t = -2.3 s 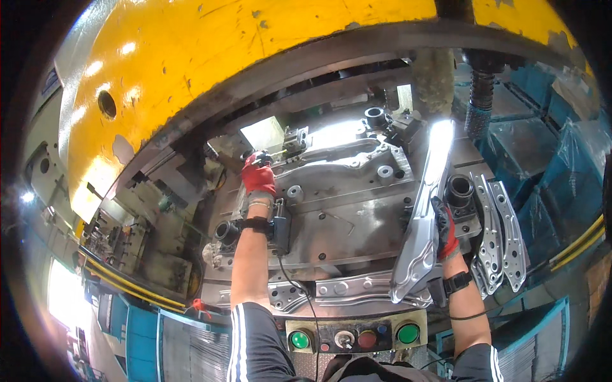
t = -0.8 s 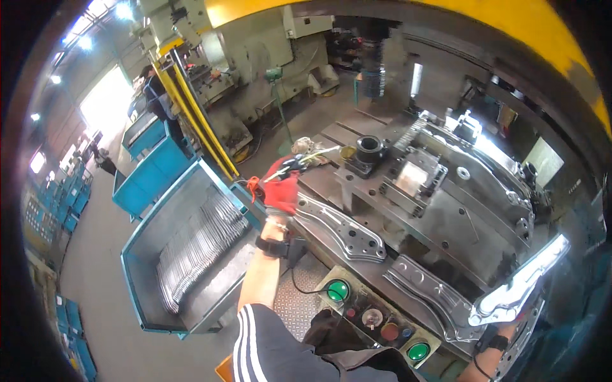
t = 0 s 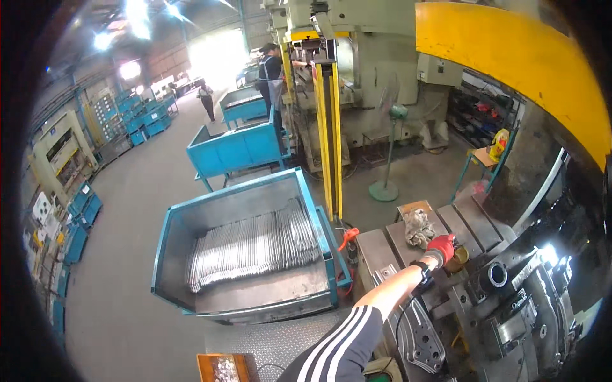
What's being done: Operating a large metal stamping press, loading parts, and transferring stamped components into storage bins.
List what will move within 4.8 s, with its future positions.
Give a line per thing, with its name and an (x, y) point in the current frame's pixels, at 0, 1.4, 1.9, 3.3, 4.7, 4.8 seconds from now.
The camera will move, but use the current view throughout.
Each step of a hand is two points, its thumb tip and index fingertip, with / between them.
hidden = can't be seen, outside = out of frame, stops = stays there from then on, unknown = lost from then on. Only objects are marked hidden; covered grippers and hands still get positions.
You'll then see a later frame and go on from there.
thin oil brush: (456, 245) (457, 259) (457, 259) (457, 259) hidden hidden
long stamped steel bracket: hidden (544, 364) (547, 317) (547, 300) stops
left hand: (447, 244)/(446, 230) (347, 353)/(346, 350) (350, 351)/(350, 344) (369, 371)/(379, 353) (373, 368)/(379, 357) (374, 370)/(380, 361)

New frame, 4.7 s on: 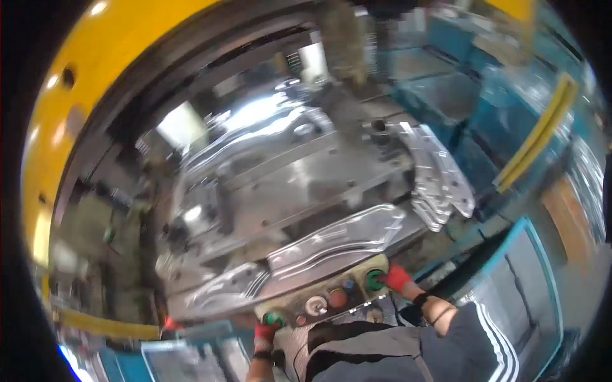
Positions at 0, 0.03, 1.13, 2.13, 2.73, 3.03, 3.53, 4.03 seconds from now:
long stamped steel bracket: (337, 241) (337, 241) (334, 238) (324, 193) (305, 144) (310, 166) (316, 161) (332, 146)
left hand: (277, 324)/(271, 316) (277, 324)/(272, 316) (343, 274)/(341, 268) (298, 303)/(272, 282) (355, 210)/(314, 184) (334, 224)/(324, 203) (352, 239)/(317, 200) (362, 221)/(329, 182)
right hand: (378, 278)/(381, 267) (379, 279)/(380, 269) (338, 276)/(336, 251) (336, 225)/(327, 191) (299, 179)/(294, 168) (306, 157)/(298, 155) (300, 151)/(294, 155) (318, 135)/(305, 144)

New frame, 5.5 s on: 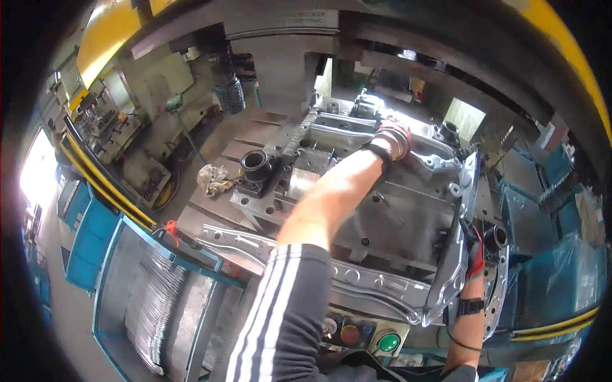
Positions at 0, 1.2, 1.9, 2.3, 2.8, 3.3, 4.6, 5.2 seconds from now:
long stamped steel bracket: (382, 138) (257, 252) (261, 248) stops
long stamped steel bracket: (457, 239) (462, 253) (410, 141) (405, 141) (394, 144) stops
long stamped steel bracket: (373, 286) (373, 286) (373, 286) (373, 286) (373, 286) (373, 286) (394, 291) (461, 251)
left hand: (399, 152)/(401, 133) (236, 248)/(248, 220) (253, 260)/(255, 233) (248, 277)/(247, 258) (278, 311)/(278, 293) (276, 304)/(272, 288) (274, 307)/(268, 287) (414, 345)/(429, 295)
right hand: (465, 229)/(458, 221) (479, 232)/(471, 227) (417, 160)/(410, 137) (399, 151)/(392, 137) (443, 303)/(463, 285) (387, 339)/(393, 339) (394, 303)/(395, 275) (453, 256)/(462, 234)

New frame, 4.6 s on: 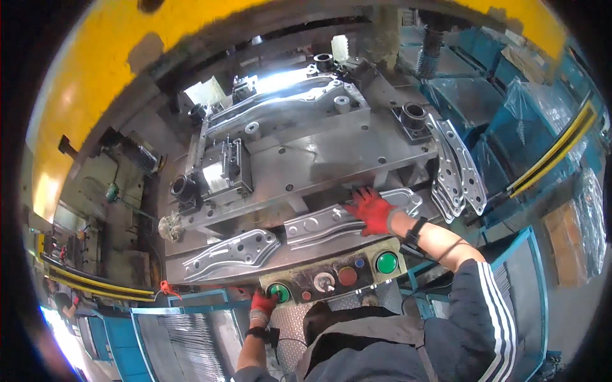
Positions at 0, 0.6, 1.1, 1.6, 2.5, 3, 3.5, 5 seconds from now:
long stamped steel bracket: (271, 105) (271, 105) (271, 105) (271, 105) (271, 99) (234, 238) (233, 257) (229, 255)
long stamped steel bracket: (352, 216) (371, 144) (375, 141) (370, 145) (373, 140) (382, 147) (299, 99) (269, 105)
left hand: (278, 296)/(264, 284) (391, 249)/(369, 197) (409, 215)/(379, 176) (404, 224)/(377, 184) (268, 103)/(269, 82) (224, 249)/(216, 211) (229, 264)/(225, 242) (284, 304)/(272, 292)
right hand: (364, 227)/(345, 203) (368, 153)/(370, 132) (372, 115)/(359, 117) (367, 122)/(359, 132) (372, 128)/(362, 132) (384, 126)/(367, 128) (330, 118)/(318, 94) (344, 169)/(337, 134)

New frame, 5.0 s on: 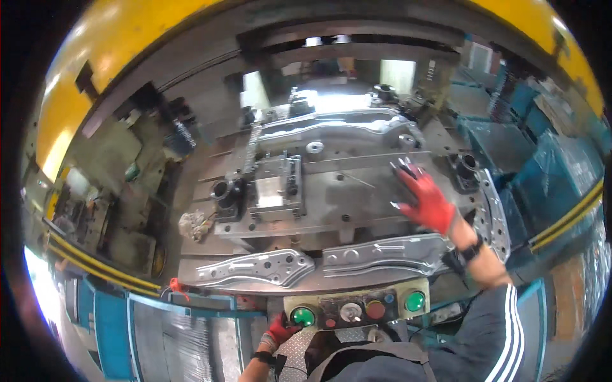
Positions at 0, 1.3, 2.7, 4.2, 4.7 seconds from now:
long stamped steel bracket: (330, 124) (330, 124) (330, 124) (332, 121) (286, 234)
long stamped steel bracket: (385, 256) (385, 256) (428, 201) (438, 185) (445, 187)
left hand: (301, 325)/(290, 310) (294, 316)/(285, 306) (419, 318)/(416, 271) (341, 124)/(342, 109) (274, 236)/(290, 197)
right hand: (403, 207)/(404, 172) (408, 298)/(411, 293) (430, 249)/(442, 215) (444, 177)/(434, 176) (456, 176)/(443, 169)

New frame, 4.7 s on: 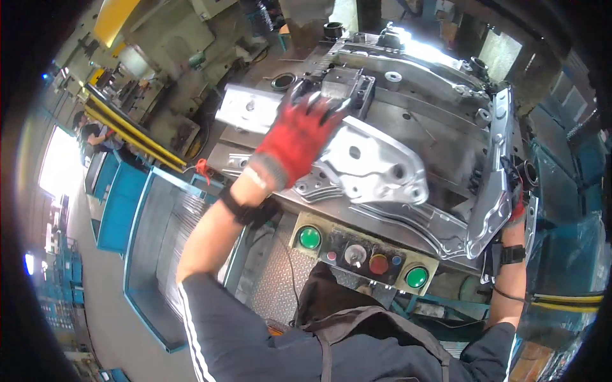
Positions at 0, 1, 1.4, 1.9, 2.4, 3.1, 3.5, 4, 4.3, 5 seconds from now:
long stamped steel bracket: (325, 143) (285, 174) stops
long stamped steel bracket: (495, 177) (434, 63) (423, 64) (414, 68) stops
long stamped steel bracket: (416, 220) (416, 220) (416, 220) (416, 220) (416, 220) (416, 220) (419, 218) (421, 218) (491, 190) (485, 174)
left hand: (313, 141)/(345, 107) (268, 193)/(260, 164) (272, 217)/(269, 194) (309, 243)/(305, 221) (304, 238)/(289, 218) (307, 237)/(297, 218) (303, 242)/(292, 220) (370, 278)/(387, 248) (466, 278)/(483, 213) (457, 144)/(461, 89)
right hand: (509, 173)/(500, 160) (442, 87)/(431, 65) (427, 81)/(425, 64) (441, 277)/(453, 269) (414, 273)/(420, 272) (418, 273)/(427, 272) (423, 238)/(433, 207) (420, 245)/(430, 214) (504, 167)/(491, 162) (496, 155)/(485, 151)

